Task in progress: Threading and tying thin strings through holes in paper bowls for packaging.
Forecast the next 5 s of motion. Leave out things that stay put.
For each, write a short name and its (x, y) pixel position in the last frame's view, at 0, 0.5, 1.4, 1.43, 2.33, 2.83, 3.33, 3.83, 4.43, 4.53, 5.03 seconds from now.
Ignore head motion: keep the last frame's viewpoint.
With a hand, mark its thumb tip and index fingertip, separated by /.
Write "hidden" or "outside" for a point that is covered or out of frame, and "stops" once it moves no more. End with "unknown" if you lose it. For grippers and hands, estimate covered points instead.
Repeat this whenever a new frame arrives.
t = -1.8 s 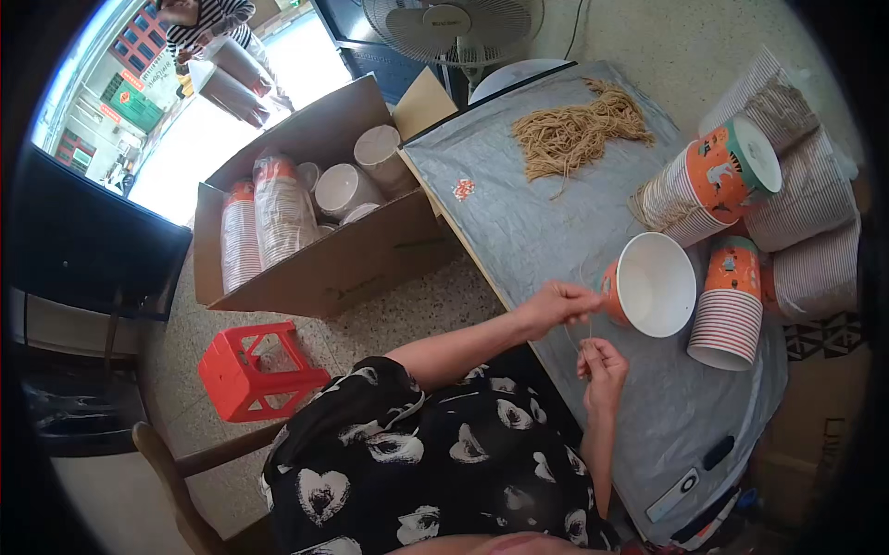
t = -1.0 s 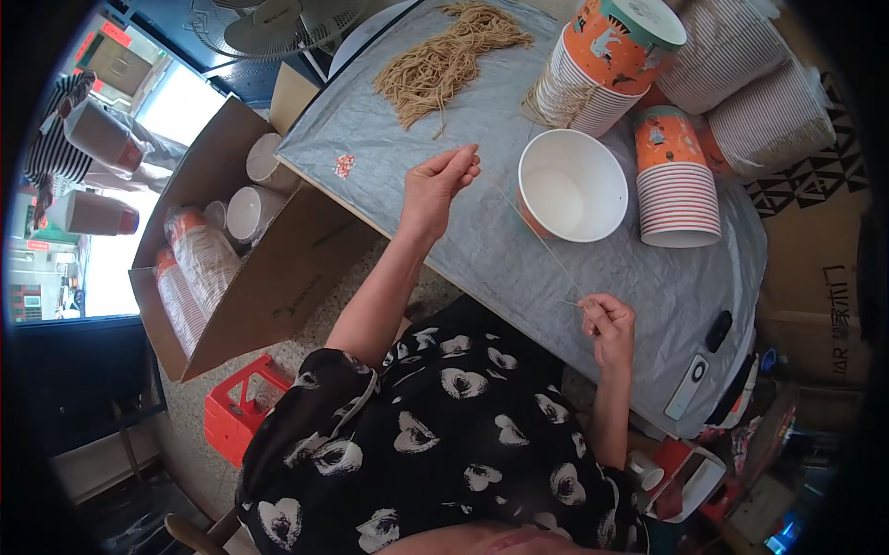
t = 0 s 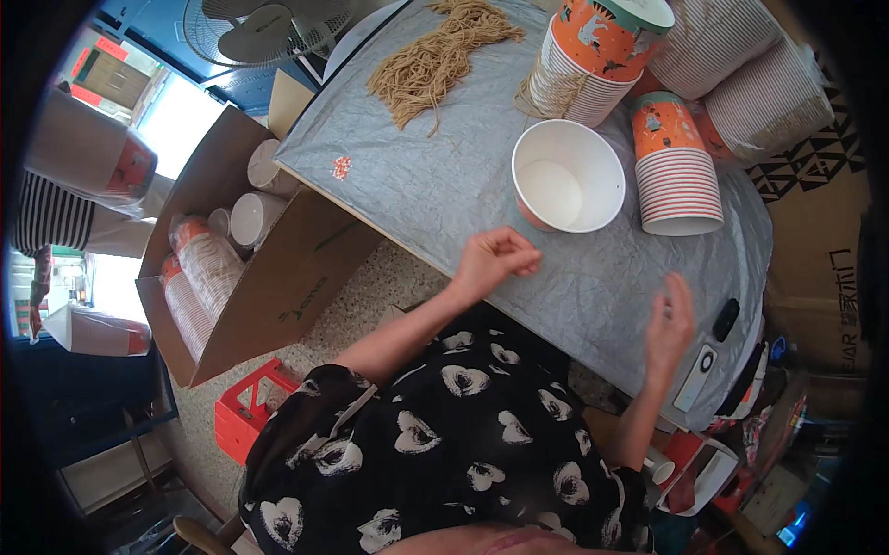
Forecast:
thin tan string: (542, 264) (551, 286) (584, 279) (584, 277) (585, 278) (588, 281) (591, 275) (589, 275) (576, 273) (580, 267) (614, 259)
plastic-wrapped stack of paper bowls: (90, 150) (90, 150) (185, 229) (186, 228) (224, 185) (222, 169) (240, 199) (254, 219) stops
left hand: (534, 253)/(531, 254) (541, 282)/(539, 282) (112, 190)/(89, 229) (113, 191)/(94, 224) (143, 157)/(156, 145) (164, 152)/(173, 147) (217, 183)/(215, 178) (262, 208)/(244, 195) (466, 206)/(473, 195) (496, 209)/(504, 197) (554, 245)/(565, 232)
right hand: (665, 295)/(671, 276) (550, 293)/(549, 289) (586, 270)/(586, 273) (585, 270)/(585, 272) (586, 271)/(587, 271) (589, 270)/(590, 271) (590, 266)/(590, 269) (588, 269)/(590, 269) (578, 270)/(578, 270) (583, 269)/(583, 268) (618, 265)/(618, 262)

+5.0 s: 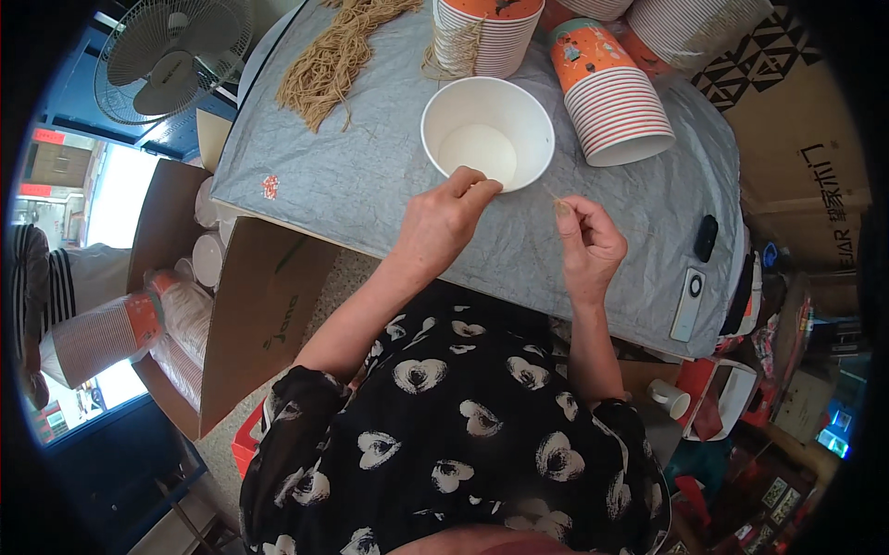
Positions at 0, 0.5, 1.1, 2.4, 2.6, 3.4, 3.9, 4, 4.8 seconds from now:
orange paper bowl with white inside: (488, 135) (483, 208) (447, 178) (421, 169) (440, 170) (431, 181) (439, 201) (443, 201) (448, 196)
thin tan string: (556, 203) (536, 182) (530, 187) (516, 187) (508, 203) (461, 242) (449, 256) stops
left hand: (487, 204)/(494, 188) (429, 236)/(431, 219) (403, 142)/(406, 136) (450, 237)/(445, 217) (447, 244)/(454, 230) (404, 253)/(409, 240) (403, 273)/(416, 261) (405, 274)/(418, 262) (420, 269)/(431, 258)
right hand: (561, 208)/(561, 205) (536, 188)/(534, 187) (535, 188)/(534, 182) (526, 188)/(522, 185) (517, 201)/(514, 199) (469, 239)/(475, 242) (460, 245)/(466, 247) stops

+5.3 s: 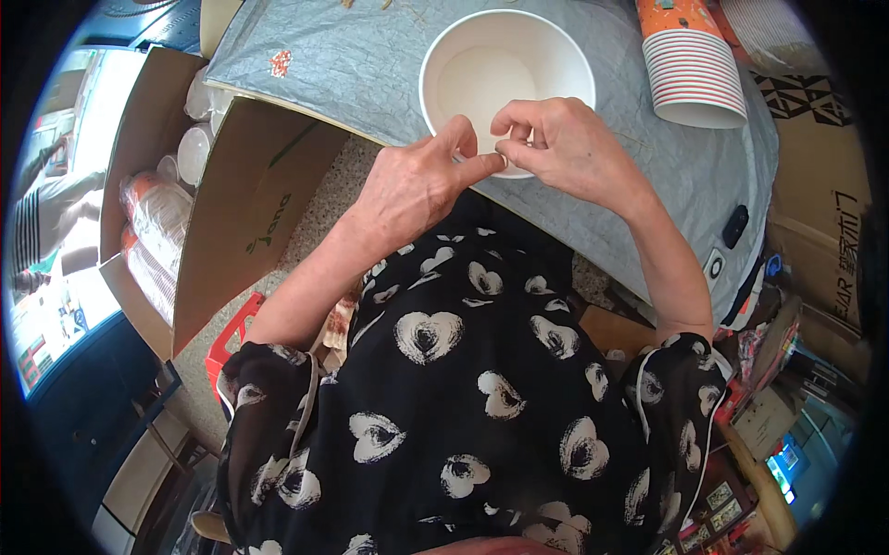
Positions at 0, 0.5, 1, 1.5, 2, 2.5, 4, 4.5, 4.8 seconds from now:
orange paper bowl with white inside: (506, 86) (490, 67) (474, 46) (463, 33) (457, 33) (460, 30) (465, 21) stops
thin tan string: (506, 155) (539, 44) (539, 52) (522, 96) (566, 110) (558, 107) (545, 89) (555, 97) (554, 92)
left hand: (463, 172)/(493, 163) (489, 96)/(497, 87) (511, 102)/(523, 86) (496, 92)/(501, 74) (478, 101)/(491, 88) (478, 102)/(494, 86) (548, 86)/(543, 98) stops
right hand: (514, 147)/(512, 139) (522, 120)/(542, 95) (523, 100)/(538, 86) (534, 114)/(539, 110) (527, 141)/(514, 132) (487, 113)/(495, 101) (556, 105)/(561, 98) (579, 93)/(558, 103) (576, 91)/(559, 99)

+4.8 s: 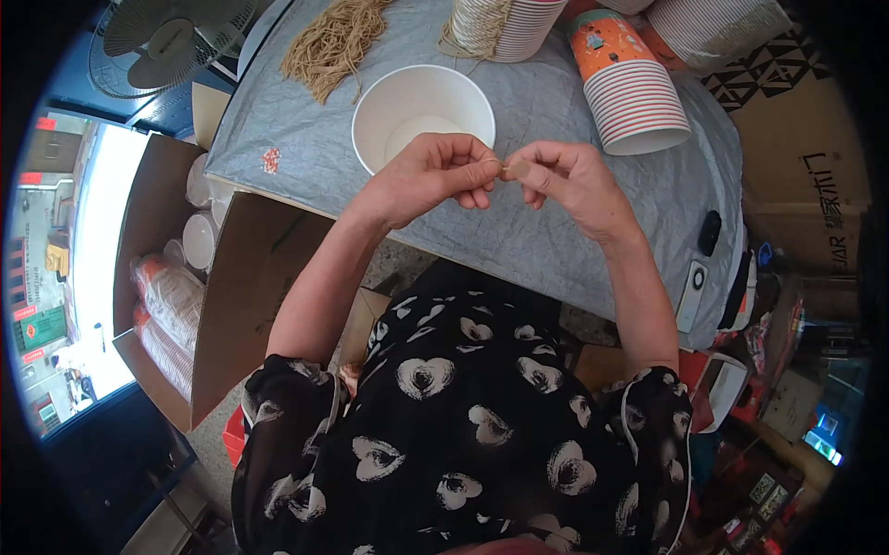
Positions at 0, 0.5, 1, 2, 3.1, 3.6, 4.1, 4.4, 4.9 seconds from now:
thin tan string: (503, 168) (527, 182) (506, 169) (503, 171) (492, 161) (495, 165) (496, 170) (496, 171) (491, 176)
left hand: (499, 166)/(497, 177) (511, 176)/(517, 186) (487, 169)/(499, 175) (488, 178)/(488, 167) (484, 161)/(482, 160) (487, 169)/(487, 164) (487, 173)/(488, 166) (486, 175)/(489, 172) (484, 180)/(484, 174)
right hand: (520, 164)/(509, 172) (532, 186)/(535, 188) (524, 159)/(526, 164) (509, 158)/(501, 160) (494, 174)/(498, 164) (501, 169)/(496, 170) (506, 167)/(497, 171) (507, 166)/(498, 171) (501, 174)/(492, 174)

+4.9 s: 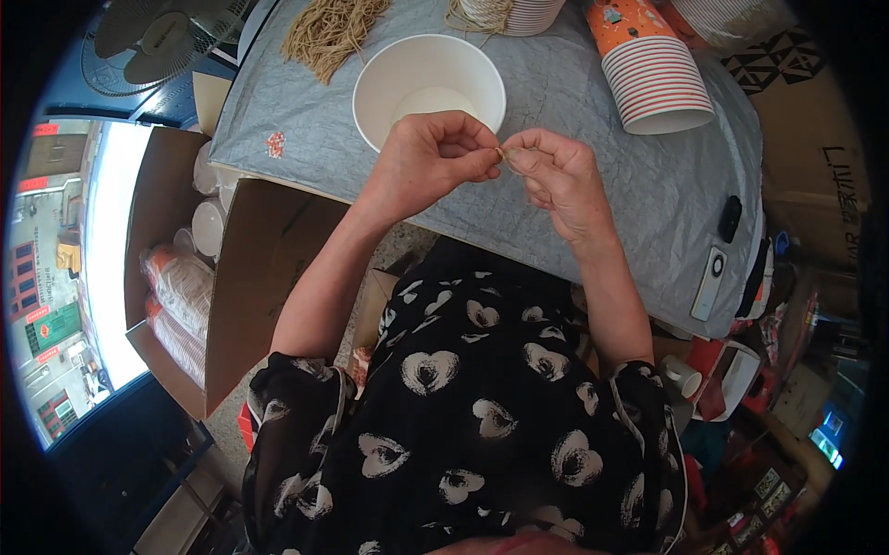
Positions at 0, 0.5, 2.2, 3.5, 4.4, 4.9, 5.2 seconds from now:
left hand: (496, 157)/(495, 150) (495, 162)/(494, 155) (503, 161)/(498, 140) (501, 158)/(499, 136) (500, 154)/(499, 137) (504, 158)/(506, 132) (511, 162)/(506, 145)
right hand: (513, 150)/(504, 150) (507, 157)/(505, 159) (519, 144)/(509, 149) (531, 140)/(521, 148) (522, 147)/(511, 147) (527, 139)/(517, 145) (526, 140)/(518, 146)

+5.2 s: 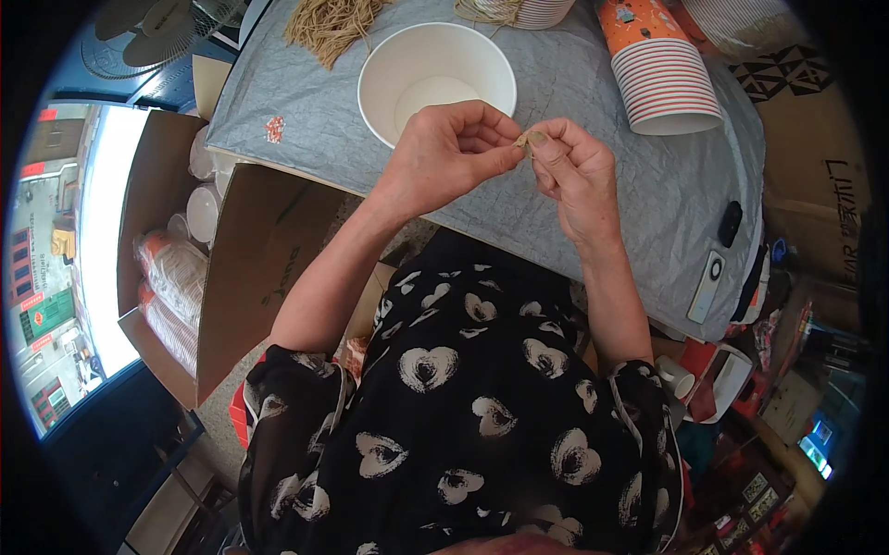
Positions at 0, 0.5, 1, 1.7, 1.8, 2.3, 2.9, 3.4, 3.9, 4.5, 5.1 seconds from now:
thin tan string: (524, 140) (523, 142) (522, 144) (509, 117) (504, 114) (499, 119) (502, 128) (501, 123) (499, 128) (503, 128) (509, 131)
left hand: (520, 156)/(515, 138) (515, 153)/(511, 139) (514, 154)/(510, 142) (500, 124)/(502, 125) (494, 116)/(497, 118) (487, 123)/(492, 120) (490, 134)/(490, 124) (490, 123)/(490, 122) (493, 128)/(491, 129) (497, 126)/(499, 127) (499, 126)/(500, 129)
right hand: (536, 134)/(527, 140) (534, 138)/(526, 142) (532, 142)/(524, 146) (537, 112)/(539, 104) (536, 121)/(546, 108) (506, 131)/(516, 124) (508, 138)/(516, 138) (508, 138)/(520, 131) (505, 137)/(513, 132) (513, 133)/(522, 128) (513, 138)/(522, 128)

